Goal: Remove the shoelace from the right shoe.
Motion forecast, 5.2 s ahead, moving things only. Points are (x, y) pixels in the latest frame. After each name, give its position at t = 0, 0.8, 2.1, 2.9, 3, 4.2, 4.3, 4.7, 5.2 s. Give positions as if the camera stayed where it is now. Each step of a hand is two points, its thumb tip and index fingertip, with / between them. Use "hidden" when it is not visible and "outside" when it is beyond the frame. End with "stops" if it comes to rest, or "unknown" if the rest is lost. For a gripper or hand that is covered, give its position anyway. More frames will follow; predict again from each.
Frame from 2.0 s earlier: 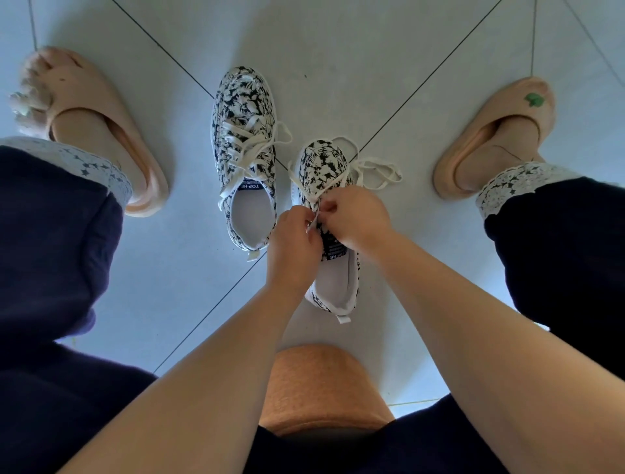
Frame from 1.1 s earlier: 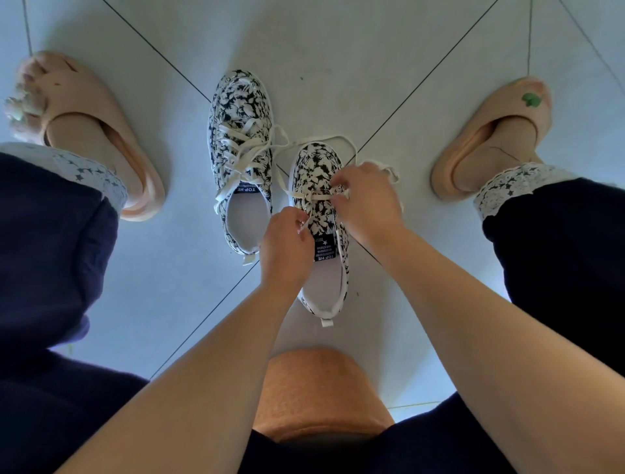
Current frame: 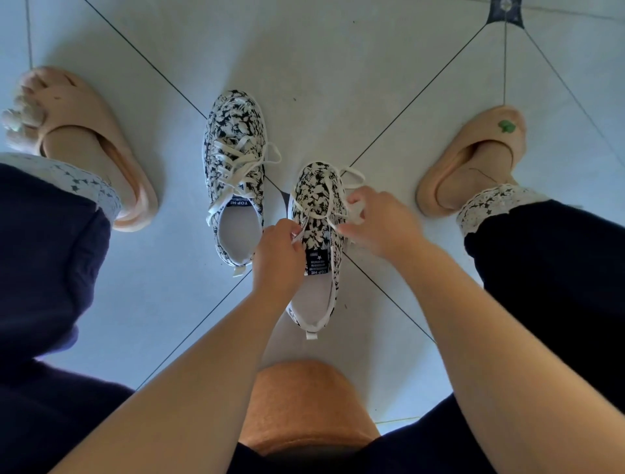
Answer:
black and white floral sneaker: (316, 246) (317, 246) (318, 245) (323, 249) (328, 248) (324, 254) (324, 255) (337, 255) (322, 255)
white flat shoelace: (338, 200) (362, 207) (341, 222) (378, 210) (374, 209) (328, 211) (322, 215) (359, 222) (361, 222)
left hand: (290, 238)/(296, 225) (291, 240)/(298, 225) (292, 240)/(298, 227) (296, 241)/(301, 227) (303, 237)/(309, 224) (299, 243)/(301, 229) (299, 244)/(302, 230) (310, 245)/(313, 231) (298, 247)/(301, 238)
right hand: (338, 225)/(347, 201) (397, 130)/(404, 143) (346, 211)/(366, 212) (356, 210)/(353, 206) (352, 213)/(344, 208) (324, 221)/(335, 225) (327, 221)/(329, 217) (343, 230)/(341, 228) (350, 227)/(351, 228)

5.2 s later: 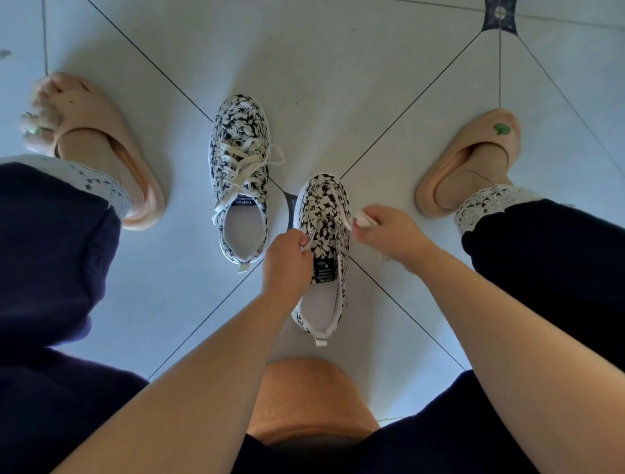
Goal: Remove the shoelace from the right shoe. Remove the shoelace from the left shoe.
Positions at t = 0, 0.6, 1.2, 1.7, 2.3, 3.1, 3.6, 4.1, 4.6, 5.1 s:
black and white floral sneaker: (240, 180) (240, 180) (240, 180) (240, 180) (240, 180) (240, 181) (235, 178) (232, 177) (230, 175) (225, 170)
white flat shoelace: (361, 221) (317, 143) (302, 138) stops
white flat shoelace: (243, 168) (243, 168) (243, 168) (243, 168) (233, 176) (240, 159) (240, 156) (239, 153) (239, 165) (238, 166)
left hand: (300, 245)/(303, 237) (298, 227)/(303, 221) (245, 214)/(250, 221) (168, 146)/(175, 133) (224, 187)/(231, 178) (237, 172)/(237, 166) (239, 176)/(235, 167) (243, 187)/(233, 176) (232, 185)/(235, 178) (242, 184)/(237, 175)
right hand: (351, 226)/(351, 226) (344, 148)/(342, 131) (319, 225)/(316, 219) (305, 177)/(306, 191) (233, 150)/(215, 153) (244, 108)/(240, 106) (255, 76)/(247, 57) (239, 96)/(235, 94) (248, 194)/(249, 177) (250, 186)/(242, 184)

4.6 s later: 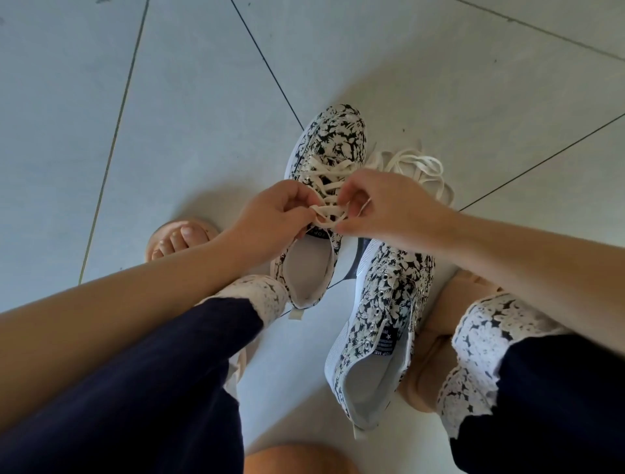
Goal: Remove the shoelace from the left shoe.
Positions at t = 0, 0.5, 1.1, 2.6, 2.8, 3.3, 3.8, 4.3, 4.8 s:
white flat shoelace: (330, 193) (329, 196) (335, 184) (327, 200) (333, 196) (330, 194) (326, 215) (344, 190) (341, 189)
left hand: (313, 213)/(322, 209) (326, 217)/(326, 207) (337, 177)/(334, 184) (299, 218)/(299, 215) (302, 217)/(298, 216) (302, 221)/(298, 218) (306, 225)/(303, 219) stops
right hand: (331, 232)/(336, 211) (337, 224)/(329, 219) (351, 181)/(331, 164) (326, 179)/(331, 188) (357, 166)/(352, 156) (345, 166)/(342, 164) (332, 245)/(320, 211) (398, 141)/(398, 143) (379, 140)/(378, 141)

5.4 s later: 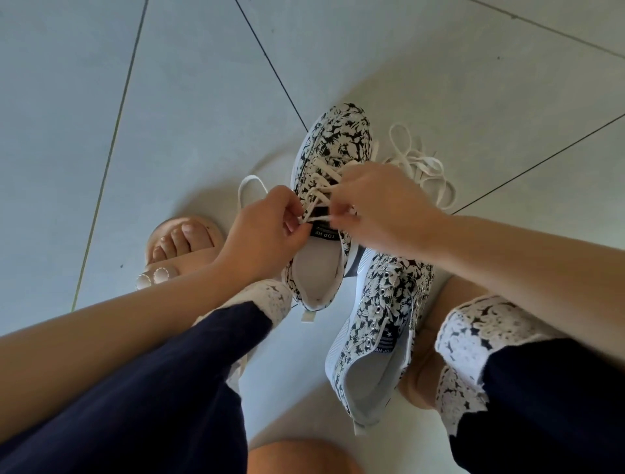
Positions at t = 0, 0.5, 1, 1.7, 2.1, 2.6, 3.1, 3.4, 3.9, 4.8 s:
white flat shoelace: (323, 192) (322, 200) (340, 186) (322, 190) (334, 191) (348, 181) (333, 193) (320, 190) (324, 186) (346, 180)
right hand: (324, 211)/(329, 213) (310, 213)/(311, 190) (371, 159)/(369, 158) (317, 204)/(334, 193) (327, 168)/(325, 174) (388, 147)/(376, 143) (342, 210)/(337, 195) (312, 233)/(315, 214) (323, 211)/(330, 215) (381, 190)/(390, 183)

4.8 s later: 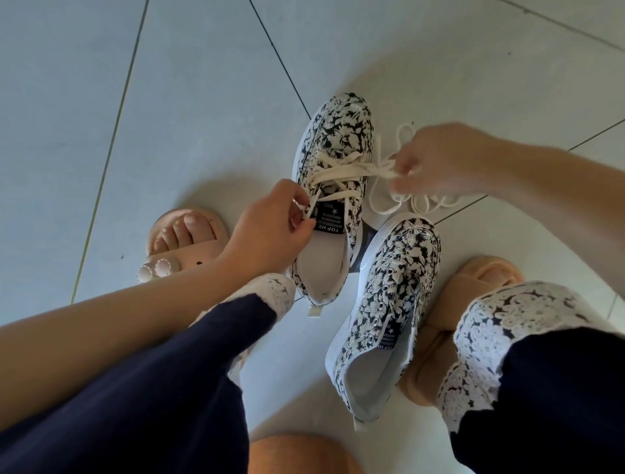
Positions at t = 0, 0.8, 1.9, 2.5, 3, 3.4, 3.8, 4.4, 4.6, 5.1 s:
white flat shoelace: (352, 174) (348, 180) (327, 180) (347, 181) (328, 176) (349, 176) (350, 185) (335, 173) (359, 177) (341, 184)
left hand: (311, 215)/(308, 199) (307, 212)/(310, 191) (302, 214)/(303, 187) (299, 213)/(303, 186) (305, 216)/(305, 186) (301, 215)/(305, 179) (314, 211)/(325, 173) (353, 236)/(331, 209) (337, 223)/(332, 220) (331, 228)/(327, 222)
right hand: (386, 185)/(396, 179) (372, 198)/(363, 189) (327, 190)/(329, 192) (487, 188)/(520, 190) (321, 193)/(347, 188) (350, 153)/(349, 169) (372, 163)/(363, 143) (323, 176)/(337, 193) (360, 110)/(358, 129) (341, 213)/(338, 193)

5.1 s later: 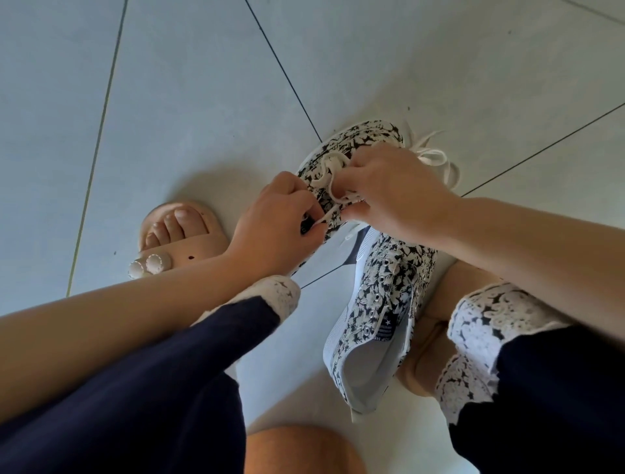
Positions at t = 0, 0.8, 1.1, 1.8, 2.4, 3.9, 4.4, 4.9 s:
black and white floral sneaker: (332, 195) (331, 197) (331, 197) (331, 199) (331, 198) (317, 182) stops
white flat shoelace: (333, 174) (329, 166) (330, 164) (330, 166) (330, 156) (337, 145) (314, 142) (304, 143)
left hand: (324, 219)/(320, 213) (323, 218)/(318, 214) (324, 219)/(318, 214) (325, 218)/(318, 214) (326, 218)/(318, 214) (291, 185)/(294, 173) (288, 186)/(290, 167) (293, 186)/(295, 167)
right hand: (334, 204)/(330, 183) (322, 197)/(318, 191) (338, 176)/(323, 177) (331, 199)/(325, 197) (350, 160)/(331, 160) (395, 166)/(402, 174) (316, 163)/(319, 167) (310, 166)/(308, 151)

